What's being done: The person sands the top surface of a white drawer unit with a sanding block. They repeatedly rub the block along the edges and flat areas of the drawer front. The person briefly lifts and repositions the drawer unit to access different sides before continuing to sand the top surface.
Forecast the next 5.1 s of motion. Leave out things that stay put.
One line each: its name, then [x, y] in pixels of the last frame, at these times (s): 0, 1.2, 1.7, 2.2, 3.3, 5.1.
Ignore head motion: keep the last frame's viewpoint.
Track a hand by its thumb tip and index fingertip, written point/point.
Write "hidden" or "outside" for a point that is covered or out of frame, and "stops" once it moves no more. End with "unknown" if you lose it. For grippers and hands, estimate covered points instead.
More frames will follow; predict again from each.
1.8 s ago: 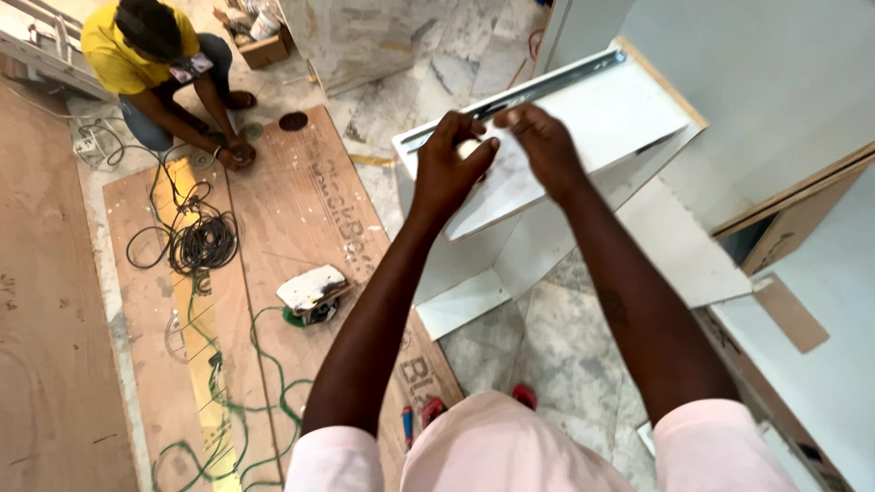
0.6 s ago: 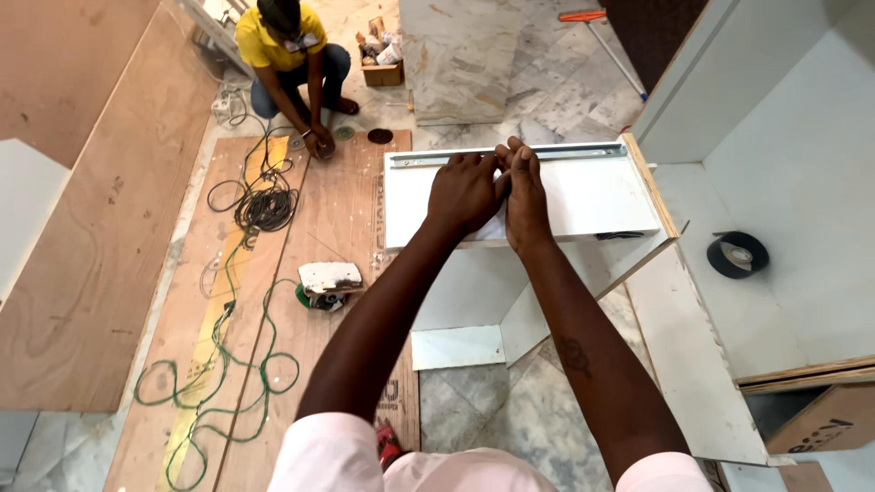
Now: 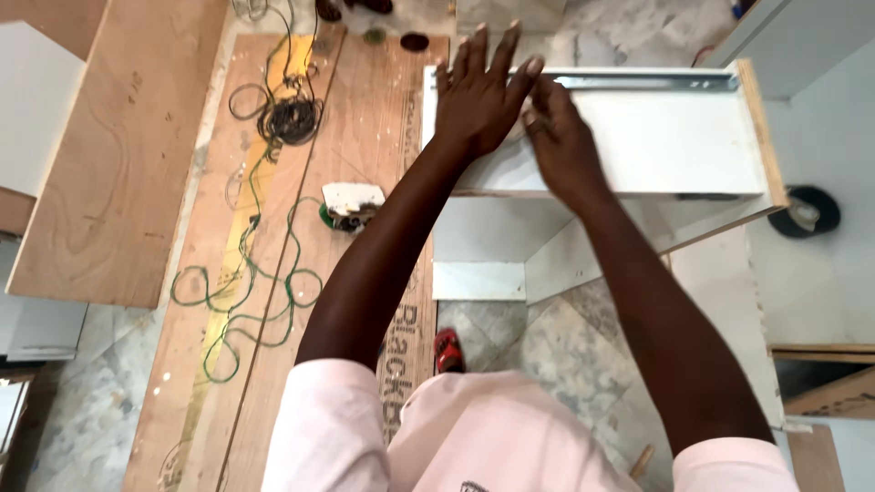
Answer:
white drawer with metal slide rails: [588, 184] [556, 168] [663, 171] [695, 198] [679, 223] [638, 249]
crumpled ball of masking tape: hidden [699, 130] [859, 125] outside outside hidden
left hand: [538, 70]/[513, 20] [432, 128]/[433, 139] [555, 115]/[539, 122] [531, 140]/[529, 151] [563, 186]/[567, 172] [485, 223]/[490, 229]
right hand: [525, 116]/[535, 78] [681, 151]/[713, 101] [829, 150]/outside outside outside unknown

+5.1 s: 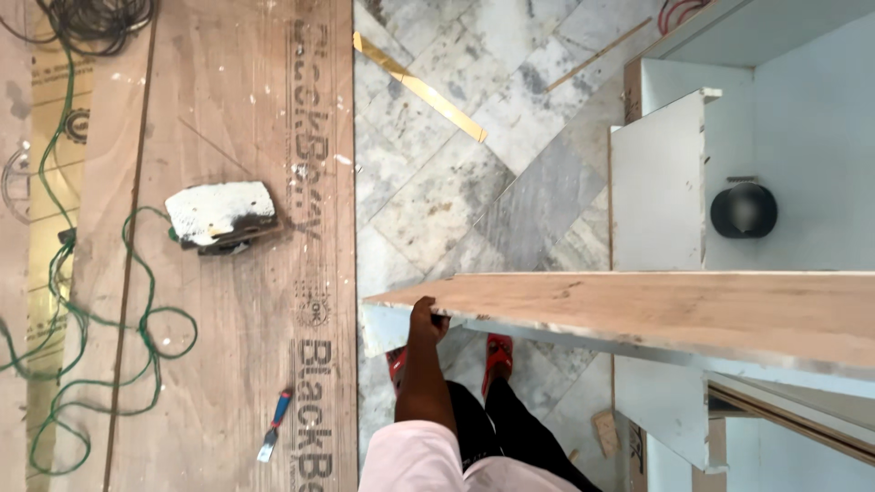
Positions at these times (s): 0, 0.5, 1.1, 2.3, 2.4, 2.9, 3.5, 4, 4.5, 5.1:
white drawer with metal slide rails: [629, 321] [604, 341] [378, 374] [348, 332] [352, 336] [350, 350] [344, 337] [335, 450] [428, 423] [616, 410]
left hand: [434, 285]/[441, 291] [402, 328]/[403, 333] outside/[162, 484] [138, 443]/[121, 440] [172, 456]/[132, 453] [222, 431]/[211, 445] [416, 325]/[395, 343] [538, 407]/[486, 396] outside [256, 490]/[232, 471]

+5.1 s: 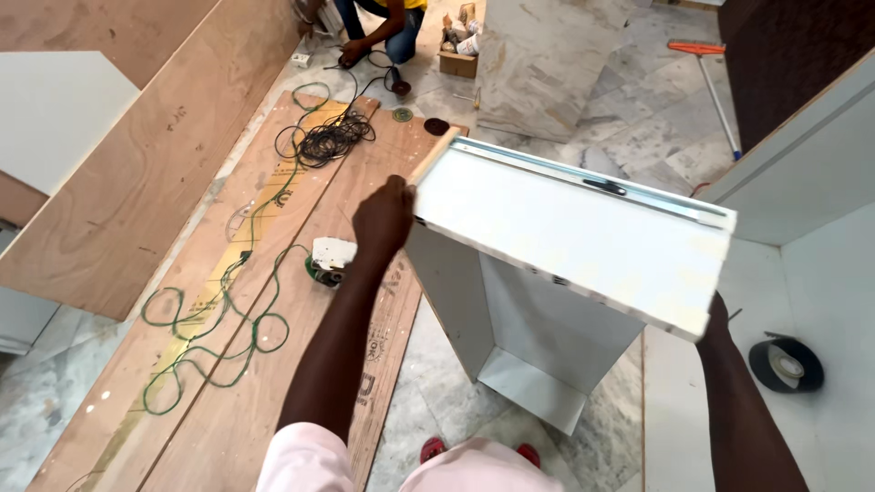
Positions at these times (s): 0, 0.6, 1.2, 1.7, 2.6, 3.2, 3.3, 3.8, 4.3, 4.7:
white drawer with metal slide rails: [554, 273] [616, 286] [647, 327] [638, 340] [642, 347] [640, 344] [639, 344] [636, 354] stops
left hand: [409, 187]/[399, 192] [499, 181]/[486, 184] [535, 215]/[524, 212] [531, 239]/[523, 233] [592, 204]/[598, 185] [594, 209]/[601, 196] [594, 211]/[602, 200] [598, 228]/[616, 225] stops
right hand: [680, 272]/[669, 260] [722, 309]/[718, 300] [764, 367]/[759, 358] [750, 378]/[744, 370] [554, 393]/[554, 383] [568, 265]/[568, 265] [567, 269]/[568, 269] [567, 275]/[574, 273] [564, 278]/[572, 283] [560, 272]/[575, 276]

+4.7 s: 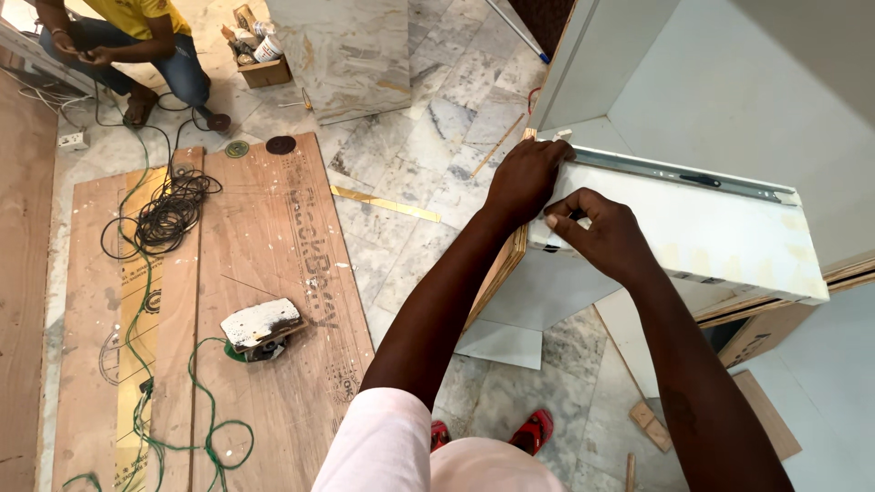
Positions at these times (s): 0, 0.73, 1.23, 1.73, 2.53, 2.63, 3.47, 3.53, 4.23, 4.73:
white drawer with metal slide rails: [643, 260] [646, 259] [637, 249] [631, 251] [624, 252] stops
crumpled ball of masking tape: hidden hidden hidden hidden [632, 223] [630, 208] [597, 188] [598, 188] [576, 172] [568, 173]
left hand: [554, 166]/[564, 156] [555, 161]/[564, 153] [553, 160]/[562, 154] [558, 163]/[565, 152] [583, 190]/[583, 193] [585, 193]/[587, 187] [593, 190]/[590, 170] [593, 194]/[588, 171] [592, 188]/[574, 155] [569, 151]/[575, 151]
right hand: [550, 222]/[560, 218] [549, 234]/[549, 232] [531, 284]/[531, 276] [507, 321]/[512, 316] [665, 166]/[671, 155] [684, 153]/[666, 146] [624, 172]/[607, 160] [623, 172]/[610, 158] [640, 158]/[607, 158] [591, 212]/[579, 203]

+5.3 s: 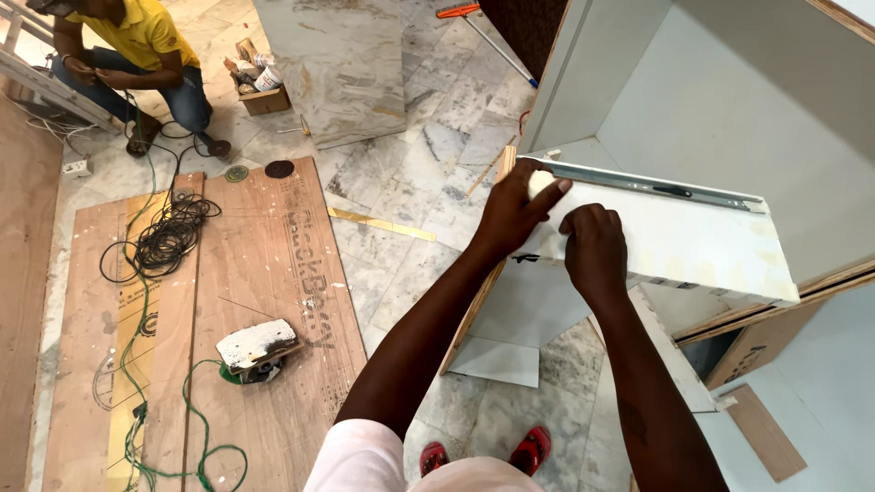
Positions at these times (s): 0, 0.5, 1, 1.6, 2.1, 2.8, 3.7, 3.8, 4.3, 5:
crumpled ball of masking tape: [541, 184] [539, 183] [546, 184] [547, 182] [545, 182] [553, 194] [564, 208] [564, 209] [567, 212] [560, 207]
left hand: [569, 184]/[551, 179] [562, 183]/[554, 163] [568, 187]/[550, 163] [567, 185]/[550, 162] [567, 183]/[553, 159] [573, 203]/[572, 180] [584, 224]/[588, 190] [583, 228]/[591, 189] [583, 236]/[593, 182] [589, 228]/[567, 195]
right hand: [576, 234]/[565, 230] [579, 237]/[559, 228] [558, 232]/[561, 227] [563, 231]/[565, 228] [575, 228]/[569, 231] [543, 297]/[544, 297] [608, 217]/[621, 214] [611, 212]/[625, 211] [583, 197]/[585, 191] [611, 243]/[602, 235]

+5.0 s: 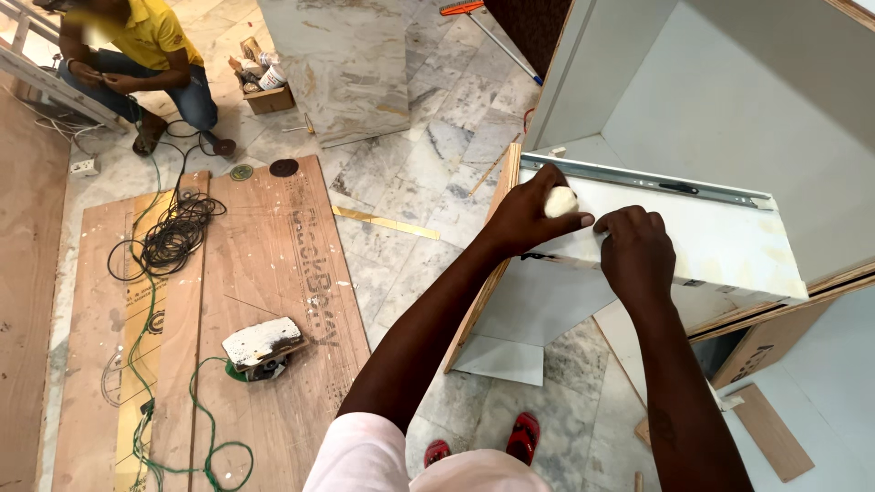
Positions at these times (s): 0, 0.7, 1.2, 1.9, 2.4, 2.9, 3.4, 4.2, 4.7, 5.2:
left hand: [589, 223]/[568, 190] [583, 218]/[566, 200] [582, 214]/[565, 187] [577, 202]/[574, 192] [583, 221]/[564, 197] [582, 212]/[570, 204] [578, 219]/[569, 209] [557, 201]/[572, 191] [563, 186]/[575, 186] [575, 209]/[578, 191]
right hand: [612, 238]/[604, 230] [612, 243]/[599, 232] [594, 237]/[599, 235] [588, 246]/[589, 235] [594, 269]/[591, 263] [596, 287]/[593, 276] [593, 295]/[591, 286] [482, 387]/[490, 380] [591, 230]/[587, 236] [593, 187]/[587, 196]

